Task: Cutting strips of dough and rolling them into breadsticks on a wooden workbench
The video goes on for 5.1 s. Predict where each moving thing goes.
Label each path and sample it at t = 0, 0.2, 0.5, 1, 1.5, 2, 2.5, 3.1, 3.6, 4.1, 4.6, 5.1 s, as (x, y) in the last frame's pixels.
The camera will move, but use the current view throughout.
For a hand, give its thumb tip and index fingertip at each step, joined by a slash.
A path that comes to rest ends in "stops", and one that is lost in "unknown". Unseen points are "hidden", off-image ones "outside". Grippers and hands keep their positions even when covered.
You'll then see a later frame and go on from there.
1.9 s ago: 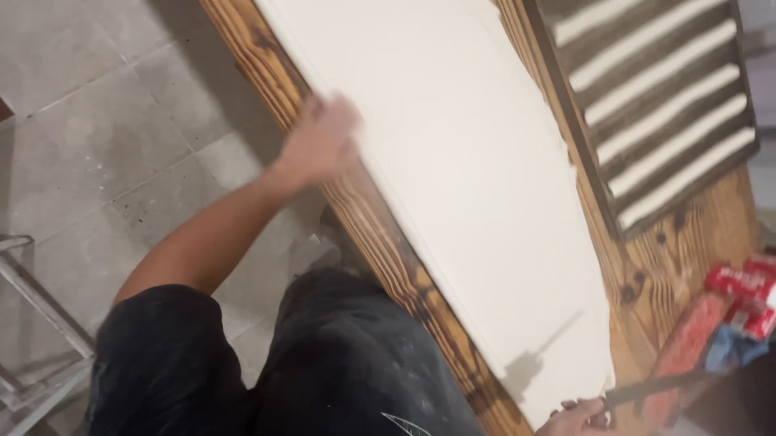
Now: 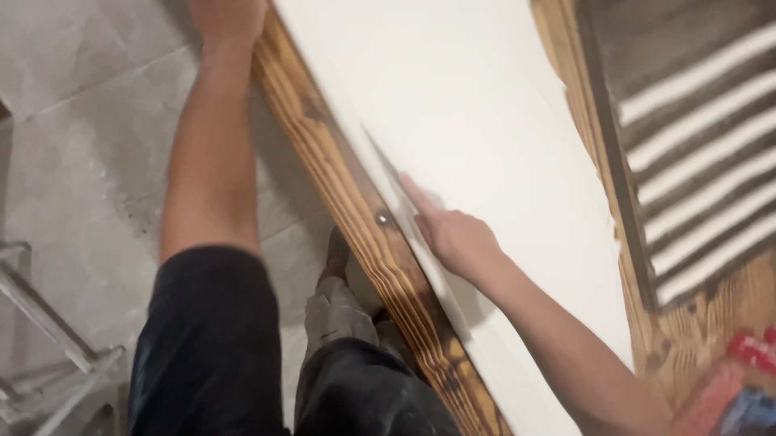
black-handled kitchen knife: (388, 163) (438, 250) (496, 373) outside outside outside outside outside outside outside (480, 395) (480, 361)
right hand: (415, 217)/(399, 176) (468, 300)/(449, 259) (526, 416)/(508, 375) outside outside outside outside outside outside outside (477, 425)/(487, 412) (481, 386)/(492, 378)

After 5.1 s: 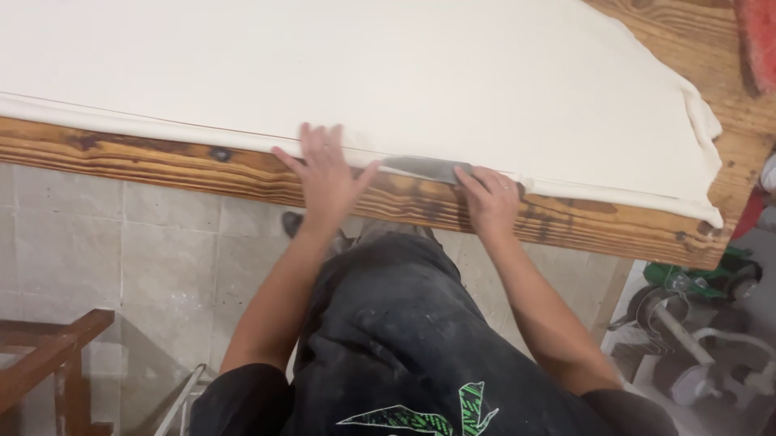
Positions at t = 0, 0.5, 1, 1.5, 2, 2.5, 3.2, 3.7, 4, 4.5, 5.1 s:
black-handled kitchen knife: (436, 170) (266, 180) (200, 201) (164, 121) (125, 103) outside outside outside outside outside outside
left hand: (378, 160)/(336, 126) (167, 171)/(160, 152) (14, 164)/(21, 159) (11, 106)/outside outside outside outside outside outside outside outside
right hand: (460, 186)/(456, 172) (242, 220)/(264, 175) (154, 235)/(174, 184) (164, 141)/(145, 118) (95, 139)/(98, 116) outside outside outside outside outside (42, 186)/(37, 154)

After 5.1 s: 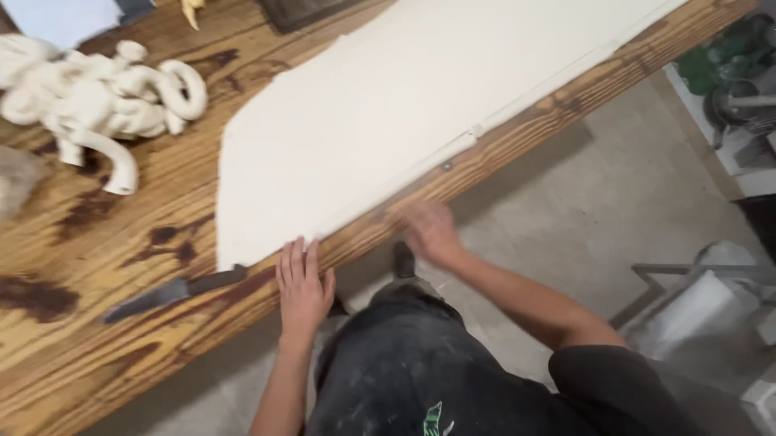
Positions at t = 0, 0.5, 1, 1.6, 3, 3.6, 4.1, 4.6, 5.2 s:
rolled dough strip: (390, 188) (388, 181) (392, 180) (394, 171) (386, 197) (384, 187) (403, 208) (397, 193) outside
left hand: (329, 271)/(314, 243) (329, 230)/(318, 216) (334, 193)/(301, 171) (384, 166)/(350, 142) (350, 220)/(321, 201) (323, 204)/(286, 190) (355, 254)/(340, 235) (391, 237)/(395, 233) outside
right hand: (402, 237)/(396, 213) (440, 155)/(432, 150) (427, 146)/(424, 109) (411, 137)/(407, 105) (446, 162)/(440, 129) (440, 142)/(434, 113) (464, 173)/(457, 157) (401, 98)/(392, 133) outside

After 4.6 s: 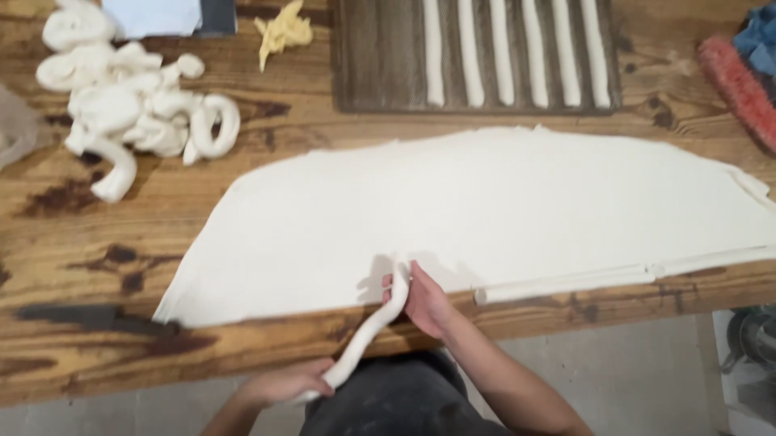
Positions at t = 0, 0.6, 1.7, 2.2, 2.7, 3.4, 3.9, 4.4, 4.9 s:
rolled dough strip: (367, 329) (391, 18) (391, 24) (392, 16) stops
rolled dough strip: (564, 285) (564, 285) (564, 285) (564, 285) (564, 285) (564, 285) (571, 273) (564, 301) (585, 304)
left hand: (330, 388)/(341, 376) (399, 56)/(401, 59) outside (314, 208)/(303, 193) unknown
right hand: (412, 258)/(385, 287) outside outside (473, 229)/(463, 222) (449, 275)/(435, 269) (571, 350)/(592, 328) (610, 283)/(609, 264) (612, 311)/(614, 290) (619, 310)/(619, 297)

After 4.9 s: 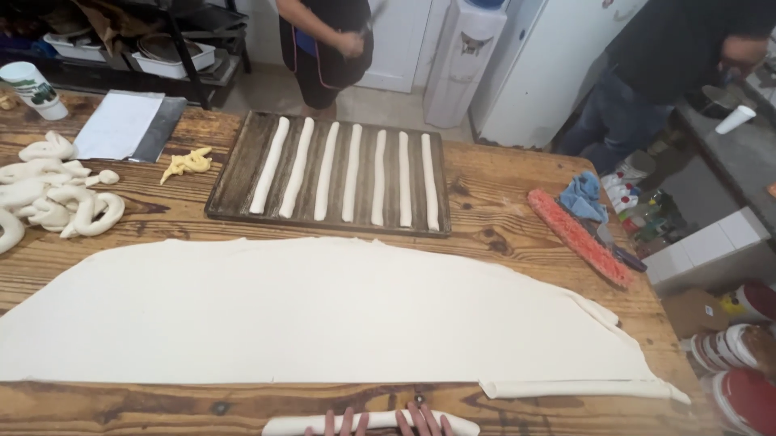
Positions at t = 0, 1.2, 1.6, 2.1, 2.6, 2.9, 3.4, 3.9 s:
rolled dough strip: (373, 421) (367, 385) (363, 412) (369, 427) (368, 430) (315, 423) (229, 281) (245, 159)
left hand: outside/(366, 411) (300, 365)/(275, 335) (294, 402)/(269, 369) outside/(293, 422) outside outside (168, 311)/(177, 316) (227, 170)/(237, 182)
right hand: (399, 427)/(398, 410) (441, 367)/(461, 342) (442, 403)/(458, 371) outside/(450, 415) (438, 401)/(423, 391) (369, 360)/(355, 350) (225, 185)/(215, 211) (233, 131)/(240, 140)

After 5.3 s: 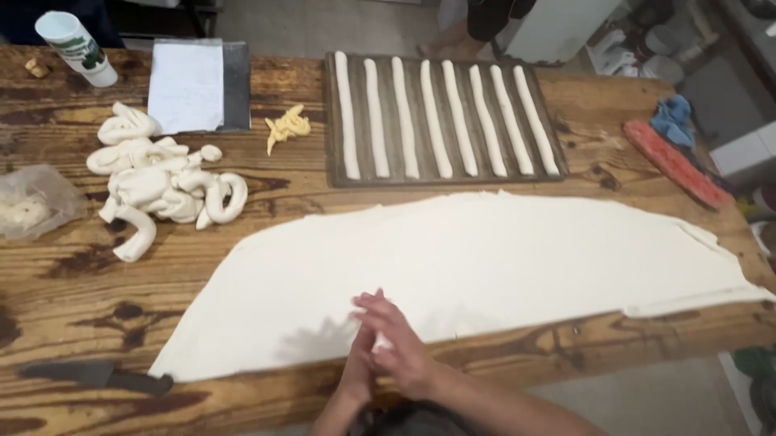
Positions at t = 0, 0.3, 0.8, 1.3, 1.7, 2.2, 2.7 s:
left hand: (391, 341)/(385, 301) outside/(278, 396) outside (497, 435)/(500, 433) (430, 352)/(423, 334) (441, 282)/(422, 270) (496, 60)/(486, 62)
right hand: (378, 350)/(352, 316) (363, 425)/(347, 391) outside outside (585, 341)/(585, 316) (521, 84)/(516, 90) (517, 55)/(488, 57)

